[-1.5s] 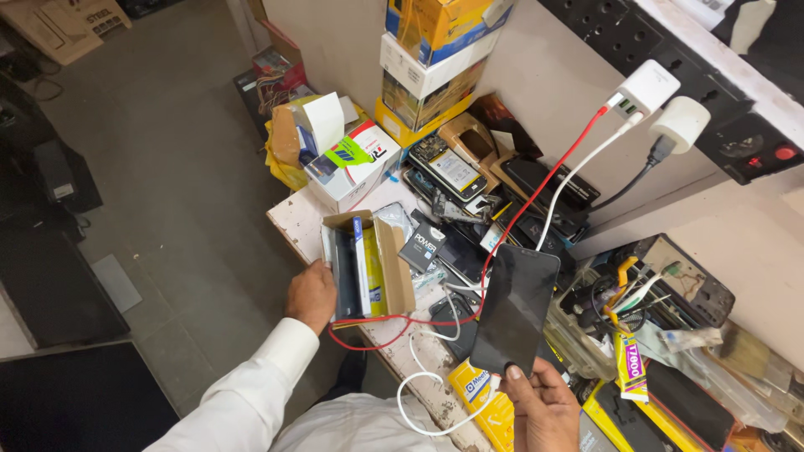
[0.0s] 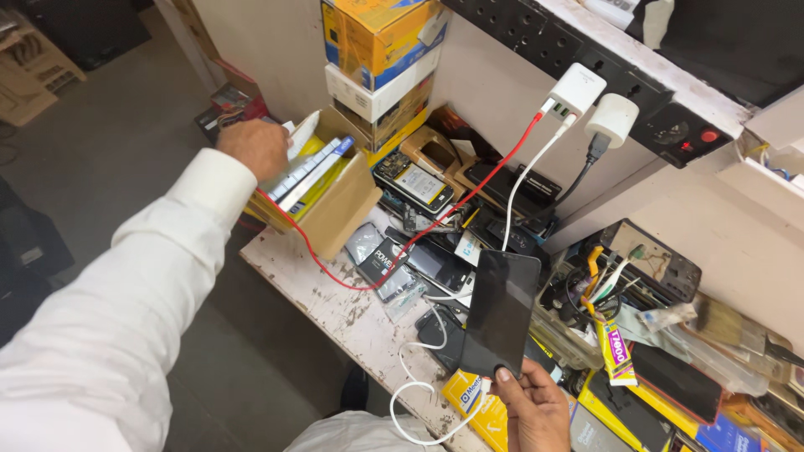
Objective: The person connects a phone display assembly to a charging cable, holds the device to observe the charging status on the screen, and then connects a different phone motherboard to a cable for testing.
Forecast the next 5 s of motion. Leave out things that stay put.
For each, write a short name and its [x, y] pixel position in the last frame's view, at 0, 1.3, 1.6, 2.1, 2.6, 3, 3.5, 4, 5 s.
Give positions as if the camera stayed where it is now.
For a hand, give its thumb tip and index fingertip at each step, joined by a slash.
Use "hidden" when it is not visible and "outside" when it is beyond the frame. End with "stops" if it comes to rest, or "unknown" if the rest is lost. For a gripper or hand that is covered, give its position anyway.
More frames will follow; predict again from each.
black smartphone: [501, 314] [488, 314] [489, 307] [490, 322] [509, 327] [516, 329] [513, 325] [515, 323] [497, 312]
white charging cable: [437, 314] [432, 321] [432, 315] [443, 306] [447, 324] [440, 319] [439, 310] [434, 310] [423, 296]
left hand: [289, 142]/[282, 147] [244, 166]/[262, 175] [207, 234]/[207, 232] [521, 392]/[475, 326] [547, 397]/[490, 337] [542, 398]/[489, 329] [535, 393]/[479, 320] [533, 392]/[480, 320] [509, 370]/[466, 312]
right hand: [504, 374]/[504, 358] [489, 371]/[489, 359] [490, 364]/[491, 351] [495, 389]/[499, 374] [512, 402]/[519, 387] [511, 427]/[530, 392] outside stops

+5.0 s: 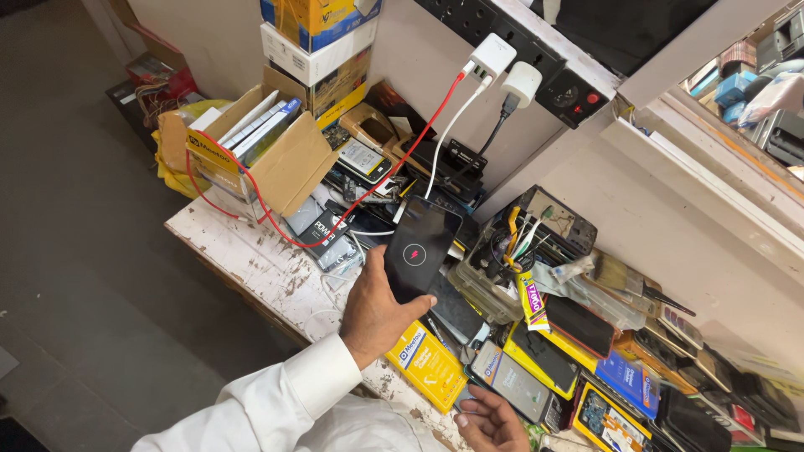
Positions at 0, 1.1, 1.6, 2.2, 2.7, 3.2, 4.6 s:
black smartphone: [421, 250] [397, 236] stops
white charging cable: [356, 239] [436, 162] stops
left hand: [431, 299]/[394, 252] [416, 286]/[377, 240] stops

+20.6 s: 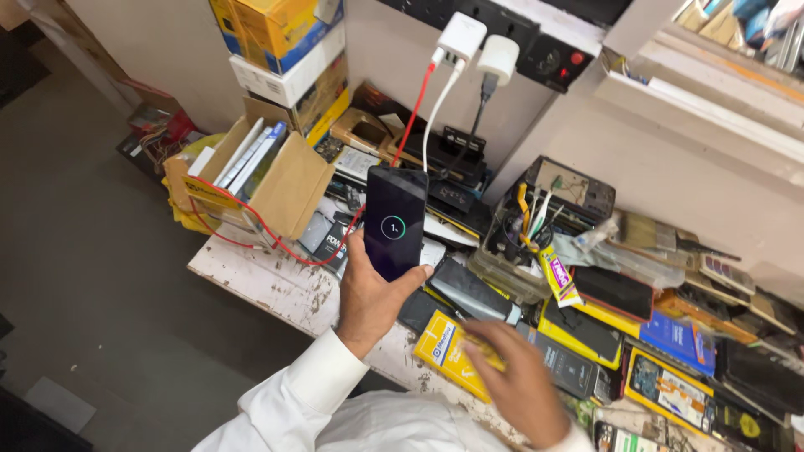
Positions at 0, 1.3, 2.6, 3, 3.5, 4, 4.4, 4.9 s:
black smartphone: [394, 223] [354, 195] [344, 197] [310, 154] [277, 144] [271, 142] [408, 315] [681, 448]
white charging cable: [426, 141] [426, 228] [418, 230] [394, 230] [384, 233] [411, 223] [391, 231] hidden
left hand: [427, 269]/[374, 230] [384, 231]/[345, 208] [376, 232]/[345, 212] [333, 184]/[331, 174] [292, 189]/[317, 155] [296, 230]/[301, 168] [392, 386]/[404, 317] outside/[664, 407]
right hand: [443, 337]/[448, 317] [362, 282]/[370, 281] [353, 283]/[360, 277] [341, 256]/[351, 251] [340, 251]/[347, 267] [386, 250]/[391, 255] [363, 331]/[365, 323] outside

